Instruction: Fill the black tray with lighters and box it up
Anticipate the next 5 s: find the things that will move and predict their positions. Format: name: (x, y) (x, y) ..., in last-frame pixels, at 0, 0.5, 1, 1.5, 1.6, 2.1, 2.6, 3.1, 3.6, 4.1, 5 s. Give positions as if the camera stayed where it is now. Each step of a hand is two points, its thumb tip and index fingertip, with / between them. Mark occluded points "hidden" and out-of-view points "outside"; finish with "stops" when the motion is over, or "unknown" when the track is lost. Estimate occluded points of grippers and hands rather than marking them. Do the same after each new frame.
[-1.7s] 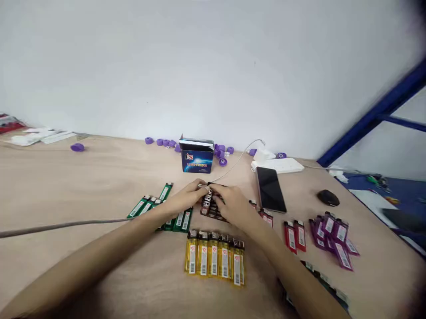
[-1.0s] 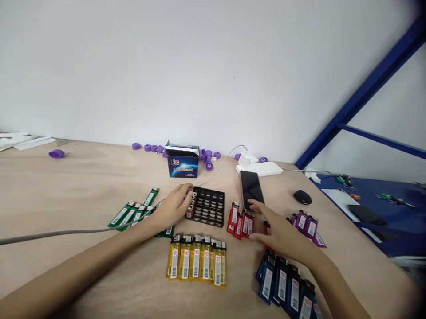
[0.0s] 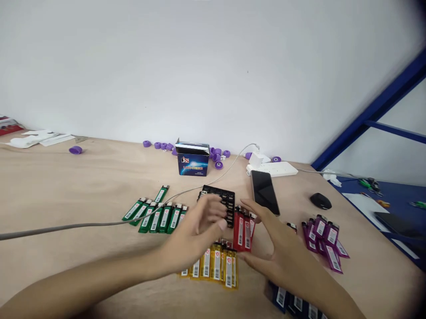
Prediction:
black slotted tray: (221, 202) (221, 202) (221, 202) (221, 202) (221, 202) (216, 209) (211, 209) (210, 209) (210, 208) (211, 209) (221, 211)
red lighter: (239, 229) (204, 226) (206, 228) (214, 231) (227, 202) (215, 188) (208, 190) (206, 190) (206, 190) (206, 192) hidden
red lighter: (247, 232) (217, 228) (219, 230) (226, 243) (227, 241) (194, 185) (195, 187) (195, 188) (194, 187) (193, 188) (218, 189)
left hand: (226, 218)/(225, 204) (234, 229)/(240, 249) (233, 228)/(243, 255) (241, 248)/(242, 277) (242, 248)/(240, 270) (205, 183)/(202, 183) (209, 186)/(204, 194) (210, 187)/(201, 197) (209, 188)/(198, 197) (210, 188)/(194, 198) (217, 191)/(215, 206)
right hand: (241, 246)/(238, 201) (214, 213)/(210, 207) (222, 212)/(224, 222) (216, 215)/(214, 218) (234, 187)/(229, 190) (221, 186)/(217, 184) (211, 193)/(205, 188) (212, 195)/(206, 183) (211, 195)/(205, 186) (210, 197)/(202, 190) (220, 178)/(219, 182)

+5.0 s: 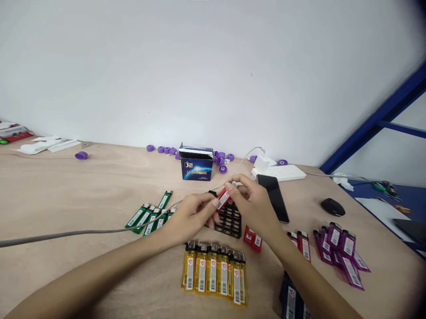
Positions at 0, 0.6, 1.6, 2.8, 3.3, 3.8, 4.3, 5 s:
black slotted tray: (228, 220) (220, 219) (218, 223) (224, 219) (233, 223) stops
red lighter: (224, 197) (216, 198) (211, 197) (212, 199) hidden hidden hidden hidden
red lighter: (249, 236) (249, 236) (249, 236) (249, 236) (249, 236) (257, 238) (259, 233) hidden
red lighter: hidden hidden hidden (257, 233) (257, 233) (255, 238) (259, 235) (213, 224)
left hand: (223, 199)/(221, 214) (212, 192)/(211, 199) (210, 197)/(208, 195) (210, 196)/(211, 194) (228, 234)/(239, 230) (228, 233)/(238, 231) (227, 233)/(237, 231) (241, 223)/(235, 229)
right hand: (226, 185)/(224, 189) (222, 193)/(217, 190) (216, 200)/(207, 192) (274, 179)/(263, 176) (250, 244)/(244, 209) (247, 249)/(243, 212) (253, 241)/(246, 210) (222, 246)/(227, 187)

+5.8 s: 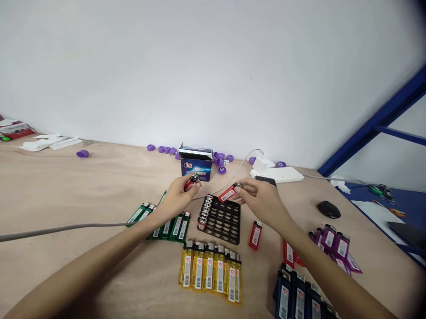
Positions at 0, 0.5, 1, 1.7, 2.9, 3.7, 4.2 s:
black slotted tray: (221, 219) (224, 217) (222, 220) (214, 210) (214, 210) (221, 222) (223, 220)
red lighter: (228, 192) (216, 194) (211, 194) hidden hidden hidden hidden
red lighter: (191, 183) (201, 192) (201, 193) (212, 240) (211, 248) (221, 195) (216, 189)
left hand: (203, 183)/(201, 189) (213, 193)/(200, 204) (213, 195)/(204, 204) (222, 214)/(215, 255) (221, 222)/(208, 265) (208, 201)/(216, 195) (209, 200)/(215, 196)
right hand: (236, 188)/(233, 187) (218, 191)/(217, 193) (216, 198)/(207, 198) (219, 219)/(214, 217) (216, 228)/(213, 230) (224, 192)/(223, 188) (216, 191)/(214, 190)

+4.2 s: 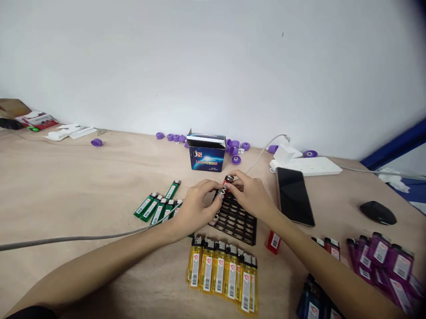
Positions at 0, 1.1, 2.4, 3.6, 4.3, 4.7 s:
red lighter: (274, 241) (274, 241) (274, 241) (274, 241) (274, 241) (283, 243)
red lighter: (333, 248) (333, 248) hidden (338, 257) (322, 239) (317, 240)
left hand: (219, 195)/(225, 191) (218, 195)/(225, 189) (218, 193)/(218, 189) (244, 282)/(268, 286) (254, 279)/(263, 274) (289, 258)/(278, 238)
right hand: (227, 184)/(225, 183) (224, 184)/(217, 181) (248, 206)/(239, 196) (325, 266)/(308, 230) (313, 240)/(307, 226) (307, 241)/(306, 229)

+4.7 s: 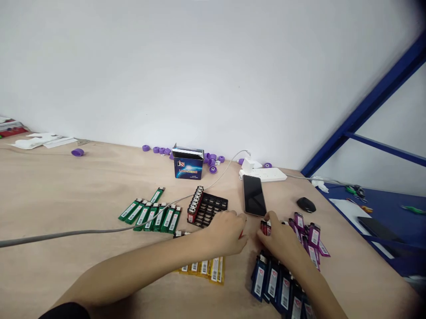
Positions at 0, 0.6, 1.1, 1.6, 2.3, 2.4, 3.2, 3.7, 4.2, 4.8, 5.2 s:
black slotted tray: (210, 209) (210, 209) (210, 209) (210, 209) (210, 209) (210, 209) (208, 213) (207, 212) (207, 210) (206, 201) (206, 201)
red lighter: (244, 228) (252, 227) (213, 235) (196, 222) (189, 177) (188, 178) (190, 182) (189, 182) (190, 182) (185, 184) (195, 182)
red lighter: (264, 228) (268, 234) (220, 214) (197, 213) (192, 174) (192, 175) (193, 180) (192, 179) (194, 179) (189, 180) (200, 181)
red lighter: (271, 228) (278, 229) (225, 207) (201, 189) (206, 175) (211, 174) (207, 185) (200, 184) (201, 186) (201, 183) hidden
left hand: (247, 237)/(241, 226) (256, 240)/(258, 232) (225, 239)/(239, 225) (204, 231)/(209, 218) (201, 174)/(198, 182) (199, 176)/(195, 183) (206, 183)/(196, 189) (205, 183)/(196, 187) (206, 183)/(198, 188) (197, 173)/(197, 178) (217, 183)/(212, 182)
right hand: (263, 228)/(263, 220) (267, 220)/(263, 213) (214, 201)/(220, 210) (195, 179)/(209, 201) (213, 168)/(213, 174) (217, 169)/(217, 174) (208, 187)/(204, 181) (207, 191)/(198, 189) (208, 193)/(198, 191) (211, 176)/(208, 179) (203, 174)/(200, 175)

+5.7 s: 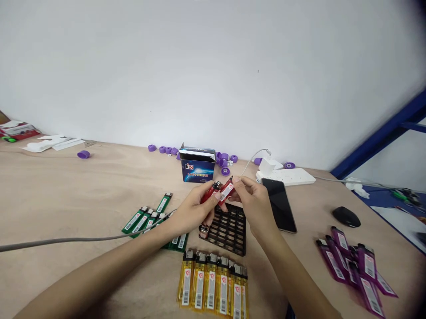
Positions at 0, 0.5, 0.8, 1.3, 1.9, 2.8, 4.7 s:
red lighter: (210, 192) (202, 190) (202, 191) (201, 189) (202, 189) (219, 185) (266, 243)
red lighter: (226, 191) (222, 188) (223, 192) (220, 193) (215, 194) hidden (214, 199)
left hand: (228, 192)/(224, 195) (216, 190)/(210, 195) (218, 191)/(208, 199) (217, 193)/(209, 195) (216, 193)/(206, 197) (223, 185)/(214, 205) (155, 237)/(158, 209)
right hand: (232, 175)/(227, 185) (225, 190)/(223, 186) (224, 193)/(222, 189) (221, 194)/(218, 191) (222, 198)/(210, 186) (220, 186)/(216, 189) outside/(305, 289)

